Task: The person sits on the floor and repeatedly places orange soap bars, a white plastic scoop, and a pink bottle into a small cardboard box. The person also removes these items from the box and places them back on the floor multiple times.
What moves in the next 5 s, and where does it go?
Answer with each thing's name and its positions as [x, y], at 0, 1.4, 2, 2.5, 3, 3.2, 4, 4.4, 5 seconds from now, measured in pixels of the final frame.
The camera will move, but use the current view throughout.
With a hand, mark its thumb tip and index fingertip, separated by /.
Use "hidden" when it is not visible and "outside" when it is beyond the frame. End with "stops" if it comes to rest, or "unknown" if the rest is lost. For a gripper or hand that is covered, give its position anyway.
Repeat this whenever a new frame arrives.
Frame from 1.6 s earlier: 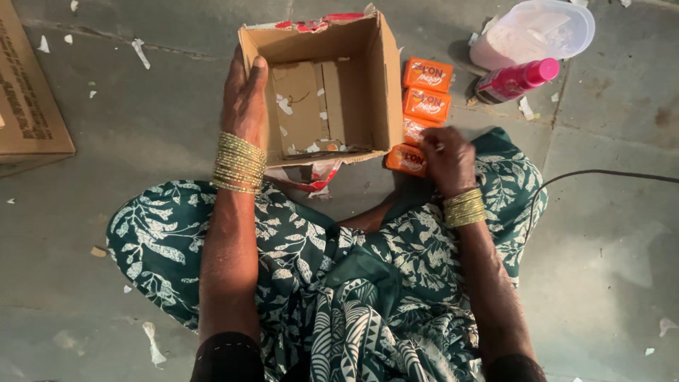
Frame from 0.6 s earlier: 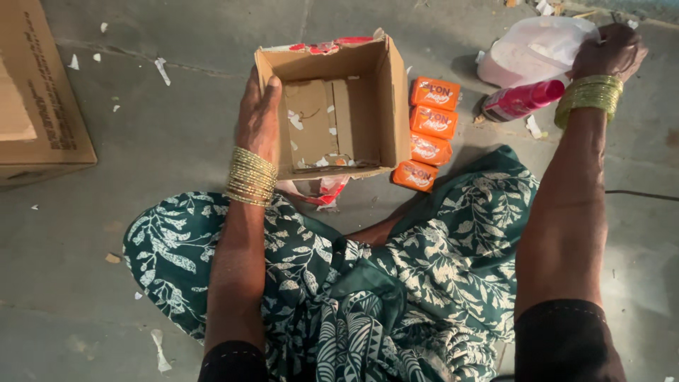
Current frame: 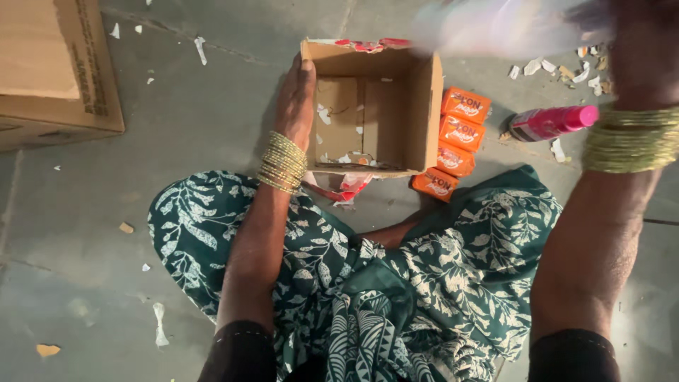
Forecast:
translucent plastic scoop with white powder: [507, 27] [334, 81] stops
pink bottle: [552, 123] [552, 123] [552, 123] [567, 114] [391, 123] [334, 149] [320, 147] stops
right hand: [608, 1]/outside [350, 51]/[345, 44] [566, 112]/[603, 82] [597, 108]/[620, 106] [402, 131]/[404, 114] [339, 154]/[327, 143] [315, 161]/[312, 137] [324, 158]/[319, 129] [471, 107]/[477, 99]

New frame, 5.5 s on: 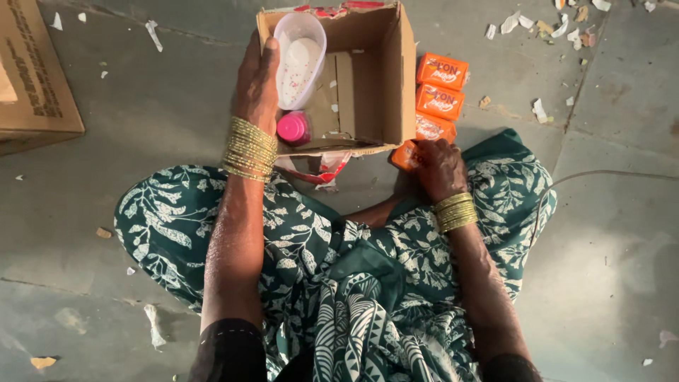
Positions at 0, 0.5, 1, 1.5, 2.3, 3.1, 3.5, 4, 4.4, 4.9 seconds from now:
orange soap bar: [408, 157] [421, 153] [335, 91] [340, 84] [341, 66] stops
orange soap bar: [434, 129] [434, 129] [434, 129] [434, 129] [434, 129] [432, 130] [363, 66] [337, 97] [339, 101] [344, 99]
right hand: [416, 162]/[420, 145] [421, 154]/[433, 140] [360, 94]/[348, 64] [345, 69]/[346, 65] [440, 87]/[442, 78] [428, 142]/[449, 124] [380, 85]/[389, 50] [341, 88]/[347, 84] [342, 88]/[342, 84] [448, 16]/[451, 14]

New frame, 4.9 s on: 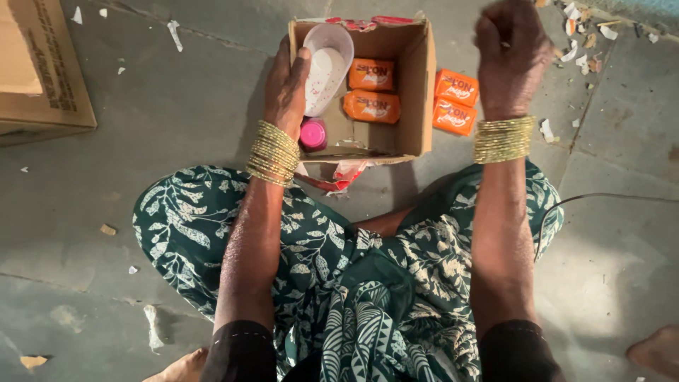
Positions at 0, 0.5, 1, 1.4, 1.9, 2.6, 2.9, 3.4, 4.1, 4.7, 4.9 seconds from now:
orange soap bar: [453, 117] [449, 112] [443, 124] [444, 129] [420, 71] [363, 138] [365, 134] [377, 134] stops
orange soap bar: [456, 87] [456, 87] [456, 87] [456, 87] [456, 87] [456, 87] [456, 87] [456, 87] [450, 95] [409, 62] [365, 124]
left hand: [303, 50]/[300, 31] [307, 47]/[307, 28] [306, 47]/[308, 30] [305, 48]/[306, 30] [310, 42]/[303, 31] [331, 56]/[285, 22] [333, 57]/[285, 21] [332, 54]/[286, 15] [333, 56]/[288, 17] stops
right hand: [474, 30]/[477, 28] [447, 128]/[454, 108] [437, 144]/[451, 120] [435, 141]/[453, 121] [424, 91]/[437, 55] [370, 131]/[368, 126] [367, 125]/[373, 109] [478, 26]/[481, 21] [446, 105]/[463, 84] [416, 78]/[427, 39] [366, 126]/[368, 106]

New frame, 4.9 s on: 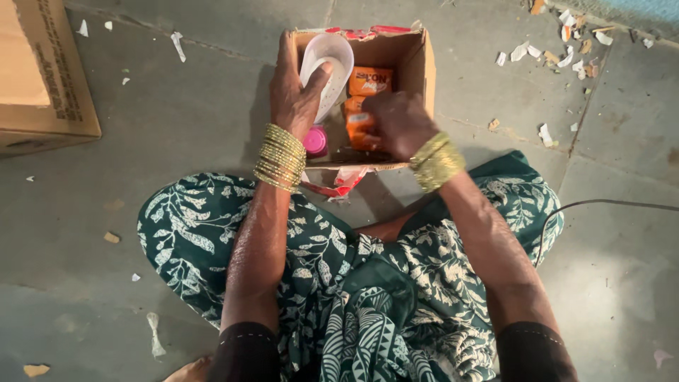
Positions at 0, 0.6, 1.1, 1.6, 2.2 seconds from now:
orange soap bar: [363, 129] [366, 154] stops
right hand: [363, 132]/[365, 112] [358, 138]/[360, 127] [368, 141]/[348, 118] [369, 141]/[365, 137] [365, 139]/[354, 126]

